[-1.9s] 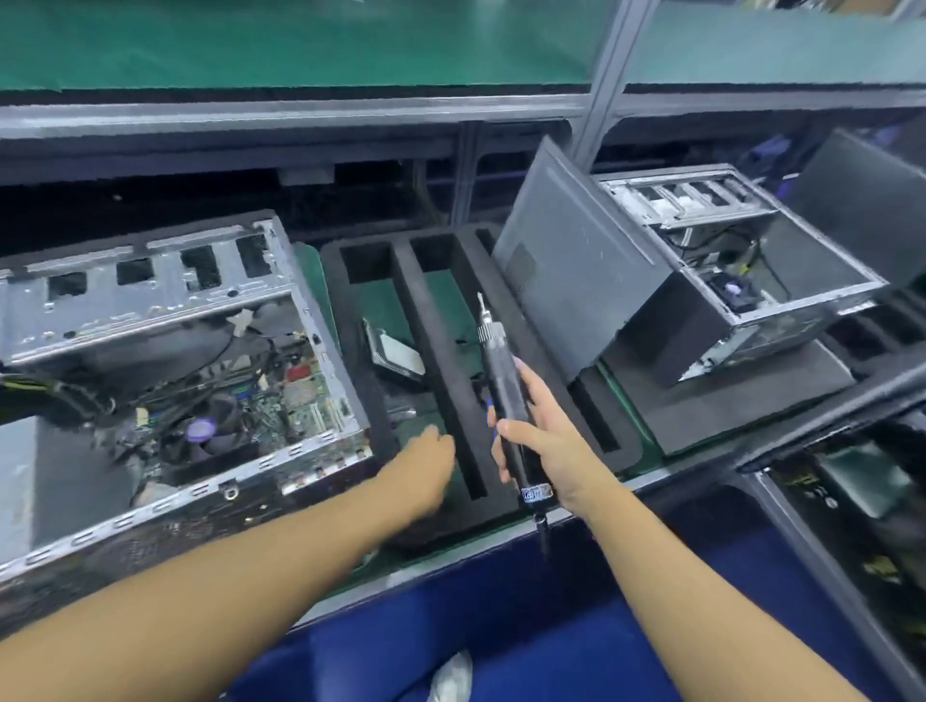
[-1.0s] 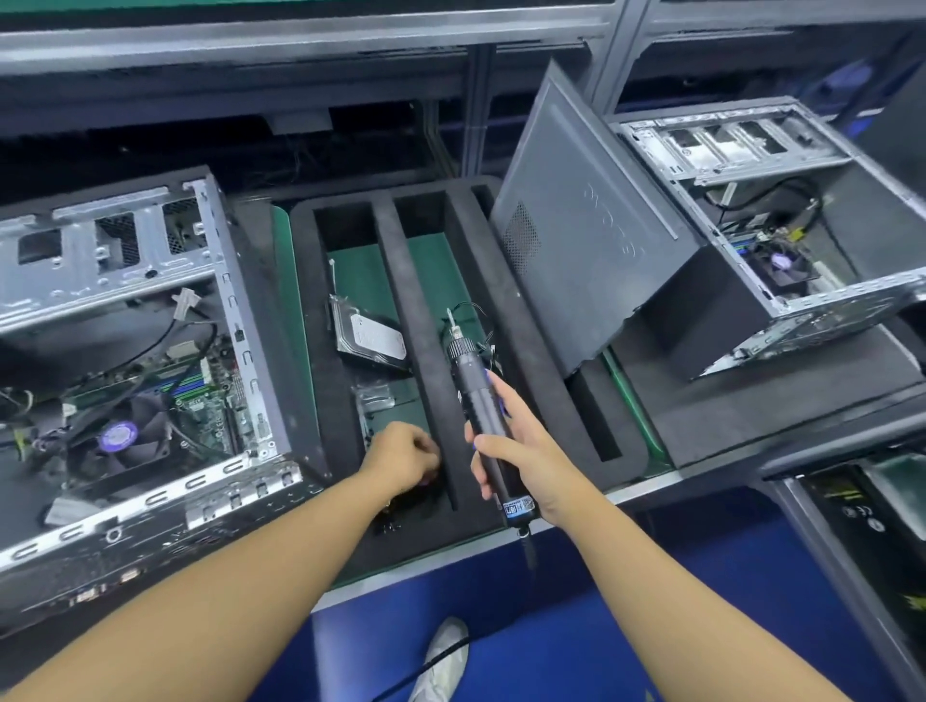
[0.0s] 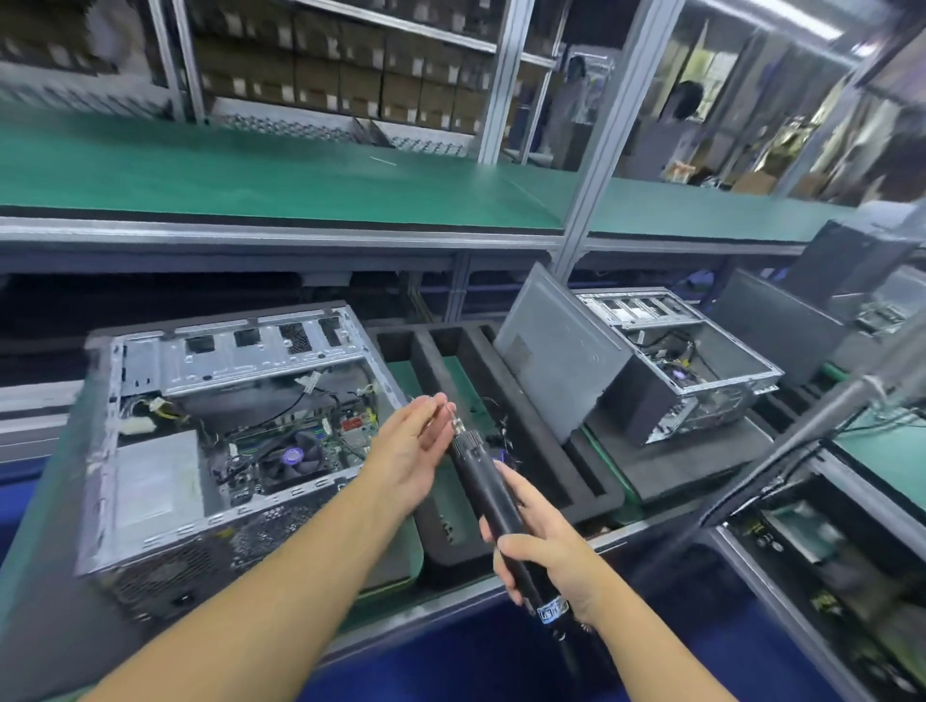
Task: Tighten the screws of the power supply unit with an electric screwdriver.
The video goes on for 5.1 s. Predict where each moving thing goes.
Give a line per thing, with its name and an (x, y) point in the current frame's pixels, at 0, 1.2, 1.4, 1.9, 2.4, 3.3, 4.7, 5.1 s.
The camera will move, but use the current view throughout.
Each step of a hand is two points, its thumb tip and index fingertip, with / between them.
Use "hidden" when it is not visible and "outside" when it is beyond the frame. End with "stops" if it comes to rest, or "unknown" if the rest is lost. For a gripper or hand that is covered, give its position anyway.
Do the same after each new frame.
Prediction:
black electric screwdriver: (499, 514) (419, 585) (406, 590) (370, 616) (314, 641) outside outside outside
small silver screw: (447, 404) (355, 448) (345, 456) (312, 485) (246, 521) (135, 648) (121, 644) (120, 644)
left hand: (436, 402)/(438, 398) (351, 449)/(361, 444) (343, 453)/(358, 449) (310, 480)/(325, 484) (152, 508)/(161, 524) (187, 466)/(142, 440) (190, 460)/(152, 438) (188, 461)/(150, 442)
right hand: (493, 549)/(486, 468) (404, 620)/(400, 516) (392, 626)/(388, 522) (352, 655)/(351, 542) (293, 692)/(300, 572) outside outside/(170, 686) outside/(173, 681)

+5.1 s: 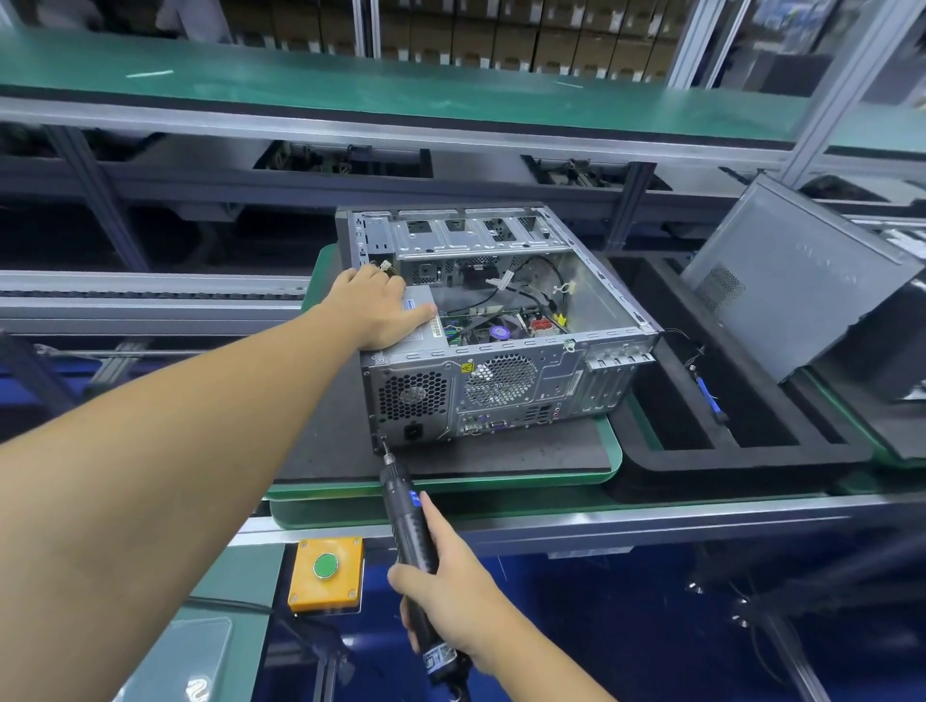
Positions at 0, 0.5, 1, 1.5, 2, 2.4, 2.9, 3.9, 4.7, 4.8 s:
black electric screwdriver: (415, 557) (475, 553) (653, 449) (813, 356) (727, 370) (718, 389) (725, 384) (762, 396) (656, 455) (651, 459)
small silver screw: hidden hidden hidden hidden hidden hidden hidden (718, 333) (591, 318) (578, 319)
left hand: (429, 307)/(390, 296) (421, 308)/(417, 297) (610, 310)/(599, 301) (740, 315)/(754, 327) (654, 407)/(651, 402) (621, 405)/(622, 411) (656, 402)/(661, 403) (712, 347)/(710, 328) (578, 325)/(569, 311) (570, 326)/(560, 311)
right hand: (388, 579)/(415, 489) (456, 586)/(474, 480) (632, 475)/(635, 387) (786, 362)/(802, 314) (709, 377)/(720, 338) (701, 390)/(703, 360) (714, 388)/(712, 355) (732, 401)/(727, 358) (630, 469)/(622, 398) (625, 472)/(615, 402)

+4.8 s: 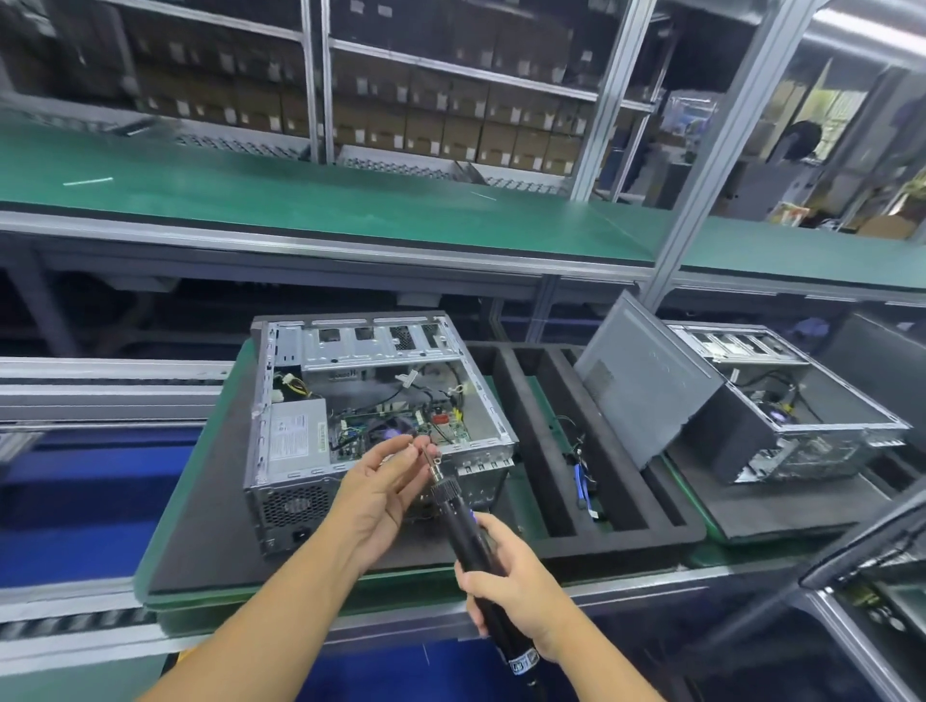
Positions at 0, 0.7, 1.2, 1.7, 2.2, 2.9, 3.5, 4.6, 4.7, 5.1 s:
black electric screwdriver: (479, 569) (472, 579) (457, 581) (397, 625) (374, 659) (354, 673) (350, 669) (361, 682) (361, 684) (376, 675)
small silver screw: (427, 449) (412, 464) (398, 468) (347, 519) (343, 534) (330, 554) (331, 550) (336, 561) (336, 560) (340, 550)
left hand: (417, 456)/(415, 440) (407, 462)/(410, 452) (396, 463)/(409, 460) (345, 511)/(357, 513) (259, 512)/(280, 508) (331, 462)/(307, 415) (330, 484)/(307, 414) (337, 448)/(307, 412) (332, 430)/(309, 398) (314, 546)/(318, 556)
right hand: (457, 582)/(456, 518) (453, 595)/(445, 529) (440, 592)/(431, 525) (380, 691)/(383, 552) outside/(368, 581) outside/(354, 597) (323, 701)/(354, 592) outside/(360, 608) outside/(360, 611) outside/(369, 603)

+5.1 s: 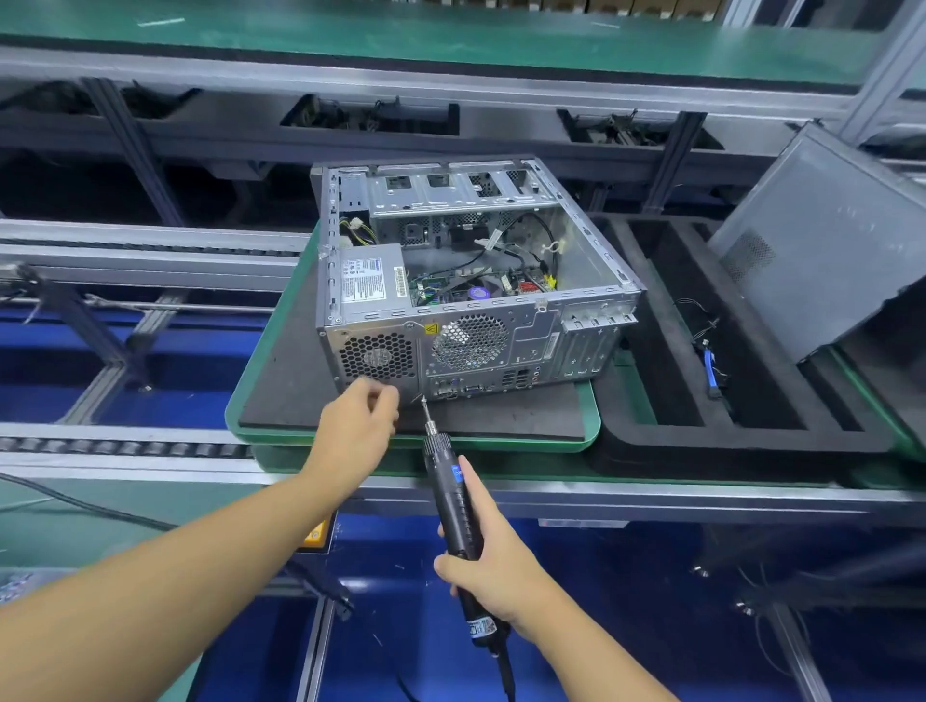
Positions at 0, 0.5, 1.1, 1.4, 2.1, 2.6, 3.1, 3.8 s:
black electric screwdriver: (460, 528) (462, 530) (465, 537) (467, 523) (448, 578) (437, 571) (435, 561) (435, 559)
small silver screw: (422, 400) (425, 410) (430, 418) (429, 401) (420, 446) (409, 445) (408, 442) (406, 437)
left hand: (394, 392)/(398, 405) (423, 397)/(430, 404) (433, 412)/(437, 419) (397, 340)/(397, 373) (415, 296)/(362, 291) (412, 296)/(366, 285) (414, 287)/(368, 268) (413, 286)/(367, 261)
right hand: (434, 565)/(453, 457) (439, 569)/(451, 457) (443, 572)/(458, 465) (445, 560)/(458, 453) (419, 599)/(445, 501) (409, 591)/(432, 495) (408, 583)/(431, 489) (411, 578)/(432, 486)

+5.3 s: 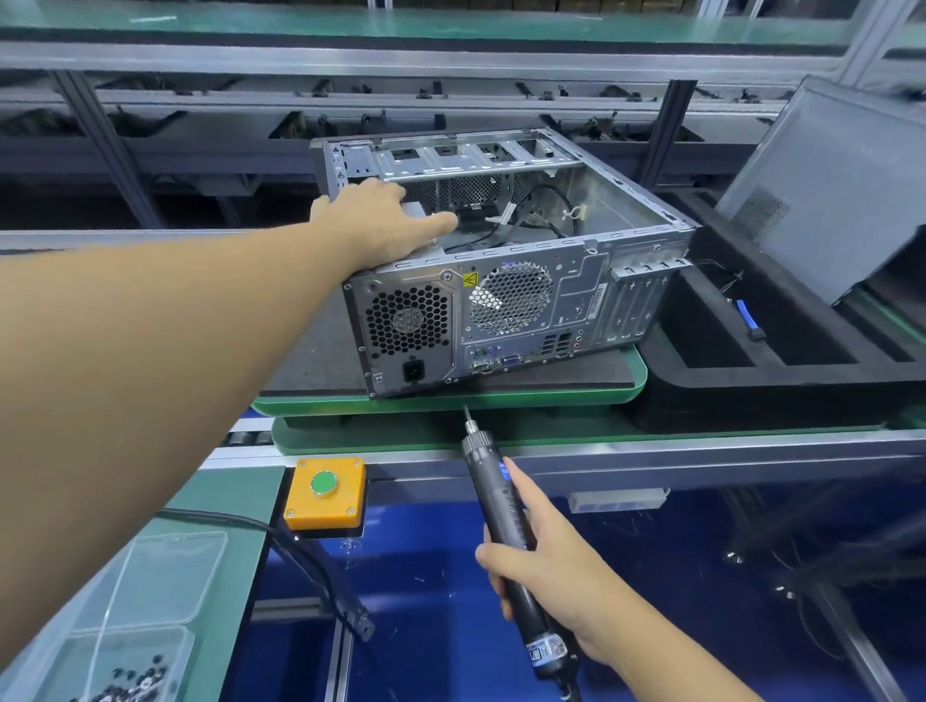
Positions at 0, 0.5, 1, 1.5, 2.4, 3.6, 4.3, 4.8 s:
black electric screwdriver: (511, 538) (542, 524) (624, 484) (818, 352) (782, 305) (903, 301) (924, 484) (891, 553)
small silver screw: hidden hidden hidden hidden hidden (787, 218) (718, 277) (631, 303)
left hand: (457, 215)/(403, 200) (436, 321)/(450, 246) (476, 302)/(475, 206) (714, 345)/(724, 349) (649, 329)/(652, 333) (788, 227)/(774, 219) (707, 280)/(686, 258) (626, 310)/(614, 287)
right hand: (479, 562)/(493, 455) (506, 545)/(521, 448) (589, 508)/(594, 397) (787, 361)/(784, 319) (756, 318)/(762, 275) (899, 313)/(834, 272) (906, 541)/(808, 396) (874, 616)/(753, 440)

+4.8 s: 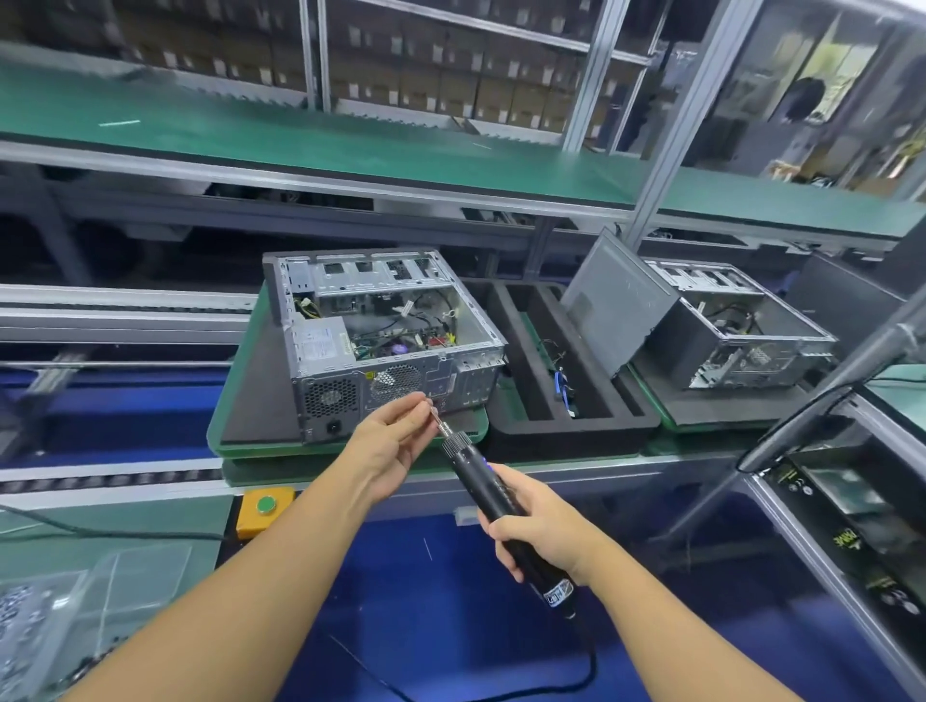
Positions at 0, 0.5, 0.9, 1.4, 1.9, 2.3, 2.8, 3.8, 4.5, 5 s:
black electric screwdriver: (501, 510) (480, 504) (469, 496) (417, 471) (367, 465) (356, 472) (345, 475) (341, 470) (345, 464) (429, 408)
small silver screw: (431, 410) (396, 424) (390, 422) (360, 391) (323, 393) (319, 398) (316, 396) (306, 380) (307, 380) hidden
left hand: (427, 414)/(426, 401) (392, 425)/(395, 417) (388, 416)/(390, 412) (357, 384)/(360, 384) (324, 388)/(320, 386) (322, 390)/(306, 391) (319, 389)/(300, 390) (311, 349)/(314, 333) (317, 348)/(314, 325) (330, 390)/(322, 332)
right hand: (492, 531)/(465, 470) (476, 526)/(442, 469) (463, 521)/(436, 451) (407, 495)/(392, 430) (354, 481)/(344, 427) (341, 478)/(336, 428) (329, 480)/(326, 434) (317, 491)/(334, 415) (319, 489)/(338, 415) (401, 422)/(410, 372)

